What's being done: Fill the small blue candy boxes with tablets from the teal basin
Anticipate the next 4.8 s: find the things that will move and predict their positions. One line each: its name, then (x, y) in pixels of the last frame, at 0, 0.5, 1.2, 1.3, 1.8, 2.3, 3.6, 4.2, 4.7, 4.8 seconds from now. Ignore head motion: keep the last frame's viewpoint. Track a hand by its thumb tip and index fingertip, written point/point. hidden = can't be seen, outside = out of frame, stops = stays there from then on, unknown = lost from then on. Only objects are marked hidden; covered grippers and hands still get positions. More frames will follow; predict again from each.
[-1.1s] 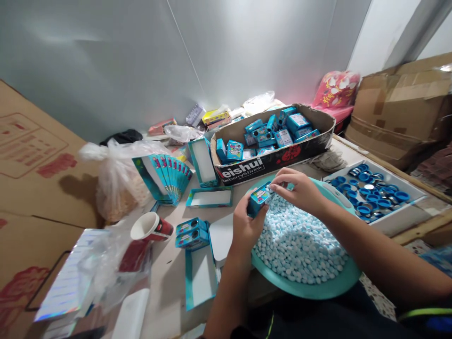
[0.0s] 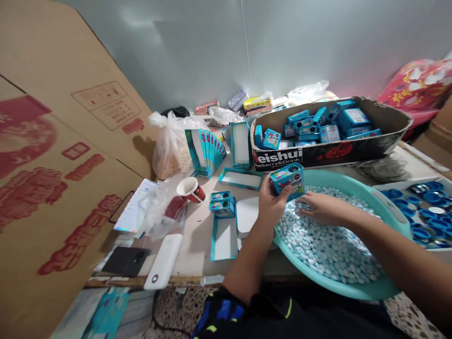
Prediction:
small blue candy box: (288, 181) (263, 185) (253, 206) (253, 206) (253, 206) (253, 206) (293, 181) (309, 196) (309, 190) (307, 190)
left hand: (295, 185)/(284, 175) (270, 192)/(257, 178) (235, 189)/(232, 182) (222, 182)/(222, 178) (234, 203)/(225, 189) (237, 208)/(228, 187) (295, 191)/(286, 183) (312, 206)/(309, 192) (313, 201)/(307, 185) (312, 200)/(306, 184)
right hand: (297, 209)/(297, 206) (295, 237)/(288, 207) (302, 224)/(292, 212) (304, 217)/(297, 211) (305, 200)/(305, 201) (304, 206)/(303, 199) (309, 185)/(315, 188) (322, 166)/(322, 168) (337, 158)/(329, 172) (334, 160)/(324, 172)

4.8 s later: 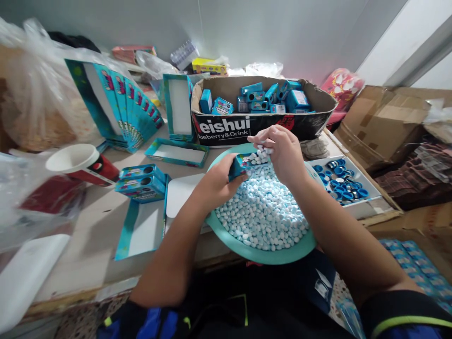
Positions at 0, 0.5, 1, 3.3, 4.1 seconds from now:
small blue candy box: (244, 165) (235, 162) (243, 160) (170, 187) (199, 175)
left hand: (248, 176)/(244, 159) (244, 170)/(240, 159) (242, 171)/(239, 156) (123, 149)/(118, 149) (186, 181)/(203, 166)
right hand: (269, 124)/(260, 143) (242, 155)/(245, 157) (262, 151)/(257, 150) unknown

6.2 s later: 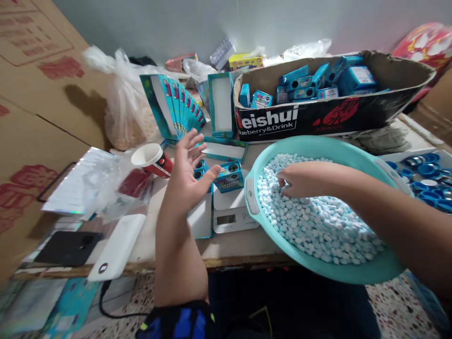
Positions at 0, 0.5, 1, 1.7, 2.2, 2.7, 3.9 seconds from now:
small blue candy box: (228, 176) (228, 176) (228, 176) (196, 181) (195, 184) (197, 177) hidden
black printed cardboard carton: (328, 98) (328, 98) (328, 98) (328, 98) (328, 98) (328, 98) (300, 91)
left hand: (220, 168)/(197, 132) (201, 154)/(180, 128) (220, 158)/(204, 131) (210, 183)/(205, 179) (206, 185)/(204, 182) (214, 176)/(208, 165) (240, 90)/(231, 93)
right hand: (288, 191)/(286, 192) (292, 190)/(289, 194) (289, 191)/(287, 196) (288, 190)/(286, 194) (288, 191)/(285, 194) (289, 189)/(288, 195) (386, 65)/(392, 71)

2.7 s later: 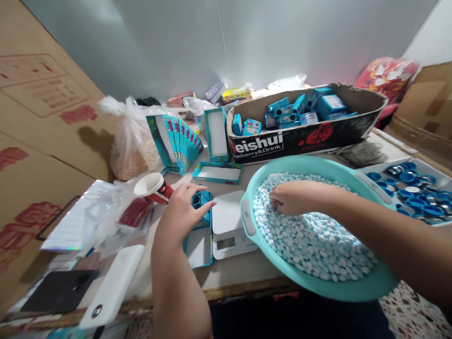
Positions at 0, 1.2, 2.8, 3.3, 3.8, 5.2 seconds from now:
small blue candy box: (198, 202) hidden (190, 208) stops
black printed cardboard carton: (304, 125) (287, 116) (280, 110) (281, 111) (295, 77) (295, 77)
left hand: (214, 200)/(208, 190) (234, 122)/(227, 125) (234, 158)/(221, 149) (255, 171)/(260, 152) (253, 165)/(252, 161) (284, 172)/(269, 163)
right hand: (285, 208)/(285, 214) (352, 95)/(359, 98) (345, 139)/(350, 128) (353, 141)/(350, 134) (338, 159)/(321, 153) (303, 235)/(282, 201)

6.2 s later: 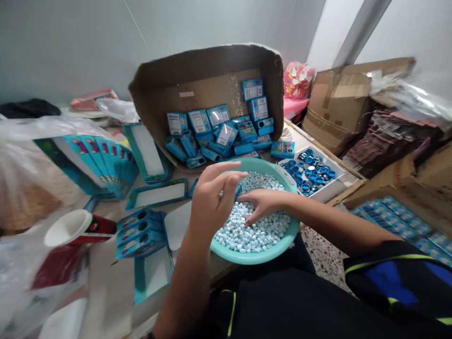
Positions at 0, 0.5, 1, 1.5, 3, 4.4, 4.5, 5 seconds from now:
small blue candy box: (235, 191) (224, 203) (214, 193) (222, 186) (230, 194) (221, 193) stops
left hand: (237, 179)/(236, 177) (241, 196)/(226, 187) (226, 187)/(203, 167) (232, 191)/(222, 179) (238, 198)/(233, 183) (234, 197)/(227, 185) stops
right hand: (246, 228)/(233, 204) (251, 246)/(234, 211) (246, 235)/(231, 204) (244, 210)/(236, 203) (227, 160)/(233, 168) (223, 174)/(223, 187) (219, 180)/(222, 191) (215, 178)/(228, 188)

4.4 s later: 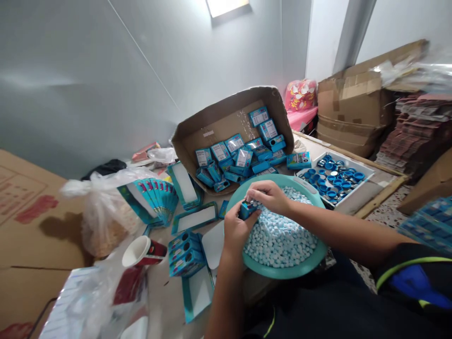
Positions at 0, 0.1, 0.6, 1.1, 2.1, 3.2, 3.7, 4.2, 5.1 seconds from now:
small blue candy box: (248, 208) (247, 208) (249, 209) (248, 208) (249, 206) (236, 203) (236, 203) (254, 209) (251, 209)
left hand: (260, 210)/(252, 201) (259, 209)/(253, 203) (260, 209)/(254, 202) (259, 210)/(250, 200) (256, 209)/(249, 201) (245, 203)/(233, 200) (245, 204)/(233, 200) (259, 213)/(253, 202) (260, 212)/(251, 199)
right hand: (247, 190)/(249, 202) (244, 196)/(249, 206) (241, 195)/(253, 202) (256, 180)/(243, 189) (260, 188)/(242, 177) (252, 221)/(253, 213) (258, 241)/(261, 232) (254, 185)/(259, 189) (251, 185)/(250, 194)

